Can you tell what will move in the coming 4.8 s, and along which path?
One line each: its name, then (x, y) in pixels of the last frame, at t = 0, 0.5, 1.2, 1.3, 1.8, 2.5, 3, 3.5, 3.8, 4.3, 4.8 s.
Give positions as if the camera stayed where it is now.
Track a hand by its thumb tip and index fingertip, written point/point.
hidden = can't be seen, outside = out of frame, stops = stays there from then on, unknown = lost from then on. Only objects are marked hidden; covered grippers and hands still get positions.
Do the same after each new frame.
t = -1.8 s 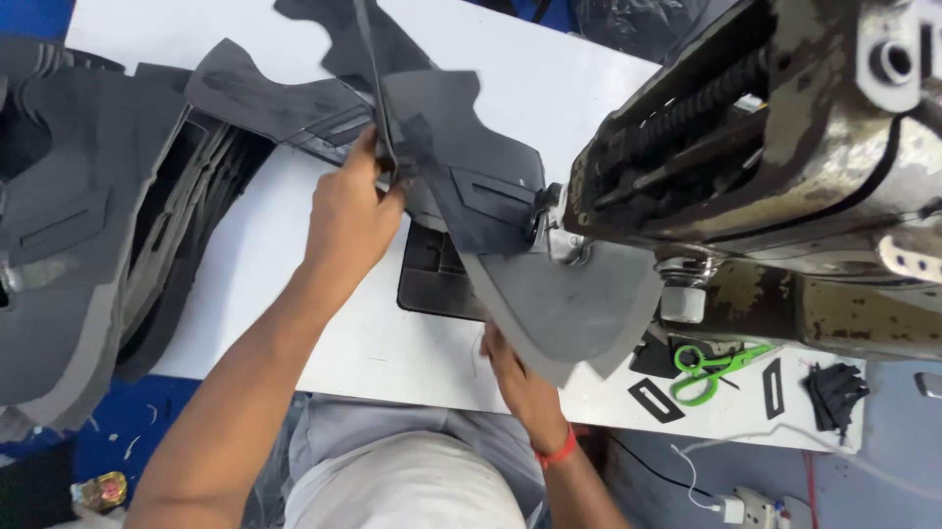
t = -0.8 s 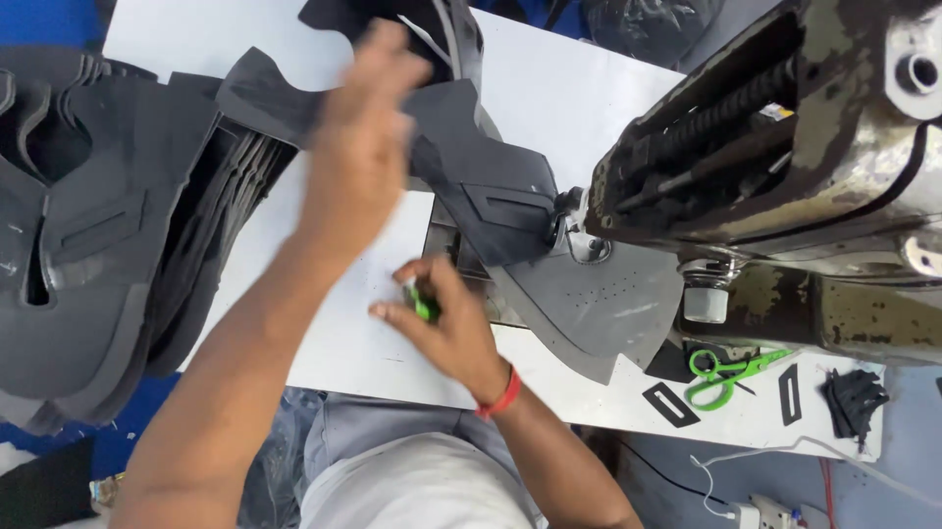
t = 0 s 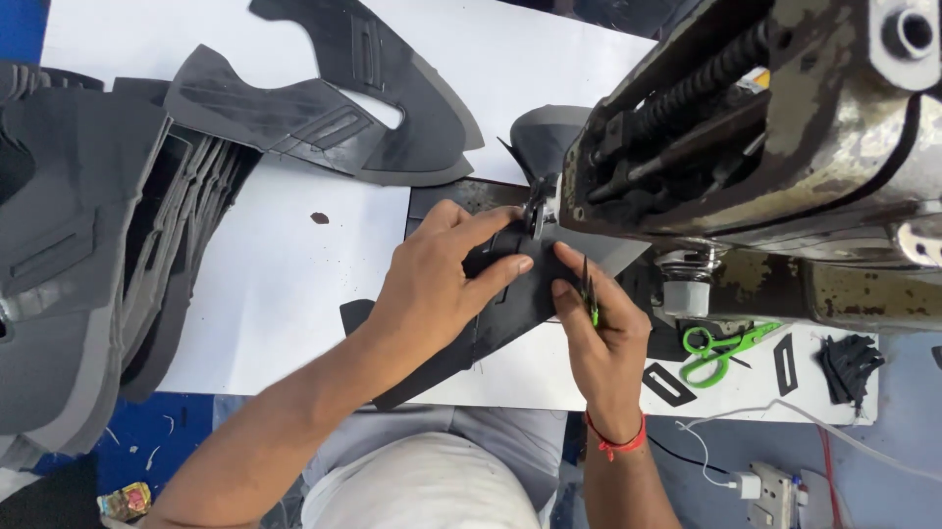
green thread snips: (590, 298) (589, 309) (599, 258) (603, 264) (585, 321) (596, 303) (608, 263) (617, 253) (627, 277) (645, 317) (557, 340)
dark grey shoe upper: (542, 257) (533, 247) (520, 172) (507, 172) (455, 281) (479, 310) (489, 266) (468, 234) (449, 239) (510, 220) (514, 223)
left hand: (525, 267)/(512, 211) (529, 265)/(516, 191) (512, 211)/(501, 129) (498, 179)/(478, 159) (510, 423)/(528, 384) (499, 275)/(489, 201) (512, 219)/(501, 148) (519, 169)/(546, 109) (538, 170)/(569, 119) (517, 263)/(505, 245) (495, 295)/(478, 206)
right hand: (559, 286)/(564, 249) (550, 294)/(562, 259) (569, 236)/(572, 226) (582, 241)/(593, 237) (537, 312)/(560, 257) (557, 291)/(571, 252) (576, 237)/(570, 236) (593, 233)/(606, 225) (623, 228)/(638, 203) (600, 303)/(611, 296) (519, 333)/(532, 311)

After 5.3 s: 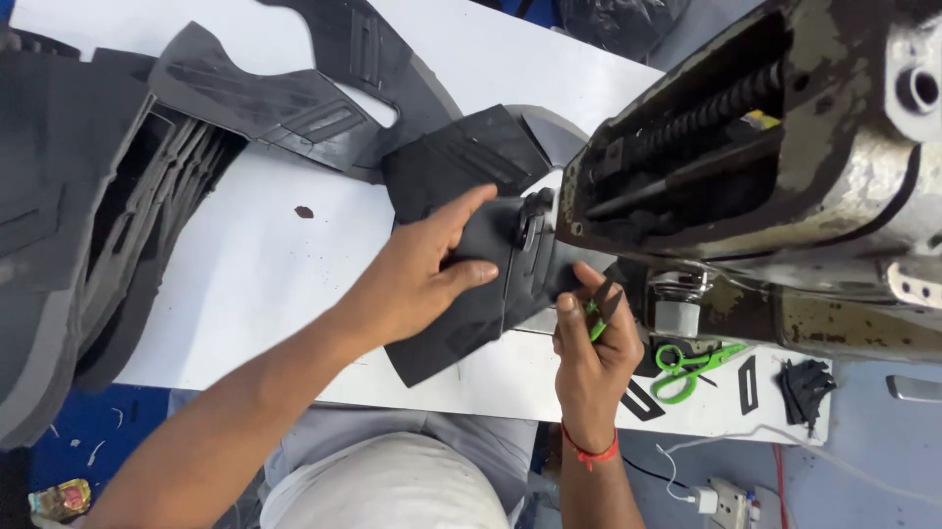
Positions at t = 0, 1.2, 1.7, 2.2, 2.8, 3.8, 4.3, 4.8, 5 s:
green thread snips: (601, 313) hidden hidden (603, 310) (671, 461) (581, 427) (561, 408) (559, 406) (558, 392)
dark grey shoe upper: (497, 220) (517, 167) stops
dark grey shoe upper: (37, 242) (37, 242) (37, 242) (315, 345) (500, 413) (498, 433) (496, 426) (495, 414) (483, 403)
black slotted patch: hidden hidden hidden (595, 265) (627, 440) (511, 392) (506, 382) (505, 377) (495, 368)
left hand: (497, 270)/(493, 187) (303, 157)/(307, 103) unknown
right hand: (567, 297)/(581, 268) (616, 239)/(621, 232) (628, 234)/(629, 227) (617, 260)/(612, 259) (623, 443)/(627, 435) (540, 414)/(547, 398) (521, 409)/(525, 373) (522, 402)/(525, 367) (515, 390)/(520, 353)

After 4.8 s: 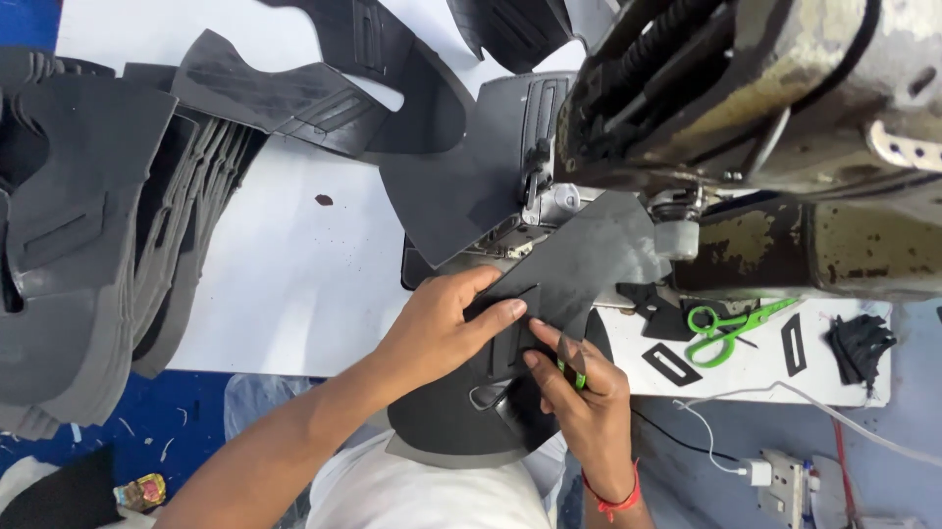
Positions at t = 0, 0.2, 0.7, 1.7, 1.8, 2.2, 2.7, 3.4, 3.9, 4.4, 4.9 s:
green thread snips: (571, 363) (568, 348) (567, 305) (582, 236) (585, 232) (588, 231) (517, 413) (443, 287) (386, 189) (485, 238) (583, 286)
dark grey shoe upper: (500, 132) (500, 132) (500, 132) (500, 132) (500, 132) (500, 132) (500, 132) (345, 31) (325, 98) (410, 4) (410, 4)
dark grey shoe upper: (503, 370) (489, 356) (474, 304) (475, 237) (477, 231) (483, 201) (523, 198) (521, 211) stops
black slotted patch: (511, 332) (500, 323) (488, 264) (502, 191) (504, 183) (511, 144) (495, 156) (482, 171) (482, 171) (482, 171) hidden
left hand: (520, 310)/(508, 292) (515, 283)/(490, 289) (510, 227)/(489, 240) (522, 204)/(502, 113) (518, 202)/(505, 104) (506, 155)/(498, 115) (466, 163)/(446, 152) (400, 129)/(374, 60) (380, 181)/(341, 126) (300, 116)/(215, 32) (494, 246)/(474, 165)
right hand: (533, 361)/(535, 326) (524, 348)/(528, 311) (513, 299)/(522, 264) (531, 233)/(560, 226) (534, 223)/(561, 219) (556, 212)/(573, 216) (473, 421)/(481, 404) (495, 336)/(480, 335) (394, 193)/(388, 226) (391, 212)/(385, 222) (547, 259)/(567, 218)

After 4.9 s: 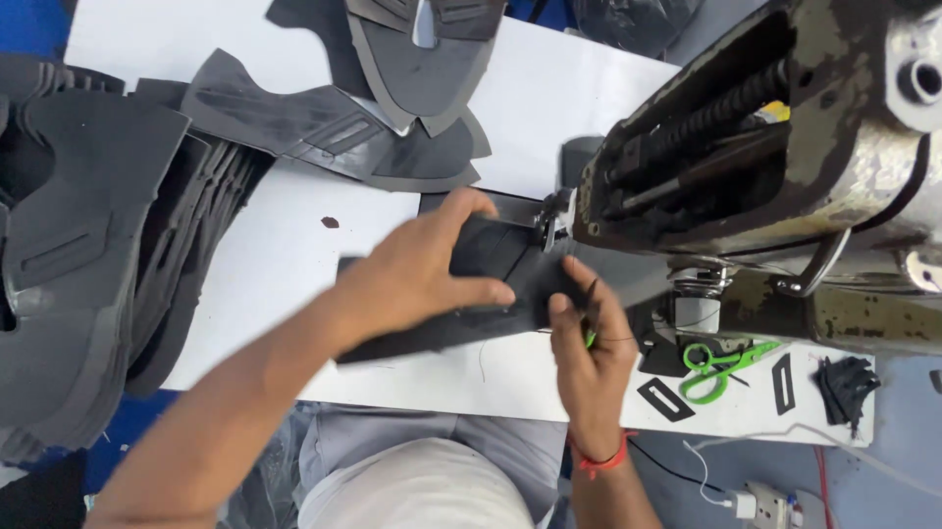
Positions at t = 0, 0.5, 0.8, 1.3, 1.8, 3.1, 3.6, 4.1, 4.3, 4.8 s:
green thread snips: (589, 332) (588, 321) (593, 298) (615, 292) (610, 315) (614, 273) (662, 275) (646, 292) (605, 341) (586, 358)
dark grey shoe upper: (537, 272) (540, 254) (547, 225) (527, 191) (502, 293) (489, 256) (518, 161) (523, 226) (533, 248) (522, 238)
left hand: (508, 295)/(489, 211) (527, 289)/(503, 210) (525, 259)/(505, 181) (506, 189)/(480, 206) (526, 353)/(532, 299) (529, 191)/(544, 134) (543, 210)/(552, 169) (536, 270)/(521, 239) (522, 245)/(518, 243) (512, 302)/(499, 212)
right hand: (555, 304)/(575, 264) (551, 312)/(574, 272) (560, 287)/(581, 250) (594, 274)/(606, 257) (569, 309)/(577, 270) (588, 250)/(595, 247) (630, 250)/(647, 221) (615, 284)/(632, 275) (562, 329)/(582, 290) (550, 335)/(577, 292)

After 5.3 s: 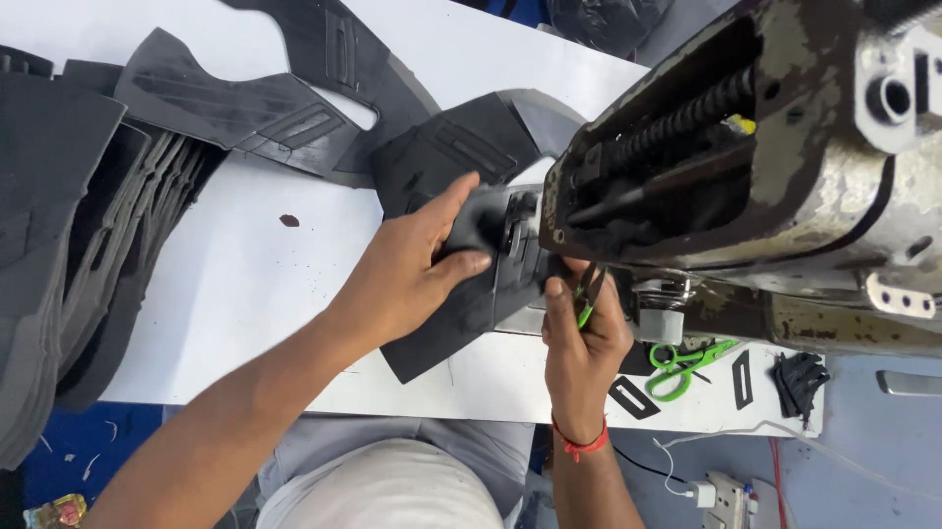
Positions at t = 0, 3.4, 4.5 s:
green thread snips: (587, 300) (629, 394) (576, 457)
dark grey shoe upper: (486, 213) (492, 159) (492, 159)
dark grey shoe upper: (29, 257) (27, 429) (498, 469)
black slotted patch: hidden (588, 364) (520, 409)
left hand: (488, 260)/(471, 175) outside (514, 439)/(517, 396)
right hand: (554, 280)/(562, 256) (587, 388)/(594, 379) (533, 445)/(544, 423)

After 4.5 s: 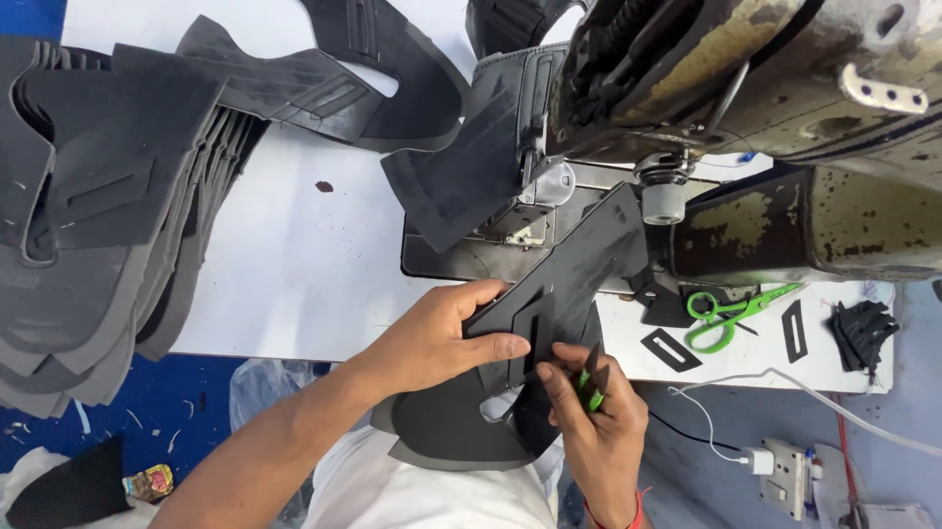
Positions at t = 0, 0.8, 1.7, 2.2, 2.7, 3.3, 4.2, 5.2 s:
green thread snips: (592, 382) (582, 360) (561, 301) (559, 258) (570, 240) (577, 216) (526, 376) (415, 224)
dark grey shoe upper: (497, 118) (497, 118) (497, 118) (497, 118) (497, 118) (497, 118) (349, 77) (364, 84)
dark grey shoe upper: (508, 379) (506, 373) (474, 299) (471, 261) (471, 241) (482, 198) (503, 218) (513, 214)
black slotted patch: (531, 332) (524, 325) (493, 271) (497, 206) (501, 187) (508, 145) (480, 159) (480, 159)
left hand: (522, 349)/(527, 317) (515, 337)/(511, 305) (505, 219)/(483, 234) (510, 197)/(489, 145) (516, 191)/(496, 116) (496, 153)/(504, 112) (422, 140)/(367, 84) (384, 169)/(311, 80)
right hand: (548, 371)/(559, 351) (541, 360)/(543, 327) (507, 296)/(521, 260) (514, 250)/(517, 226) (521, 228)/(548, 226) (539, 193)/(561, 198) (486, 373)/(488, 364) (416, 189)/(402, 211)

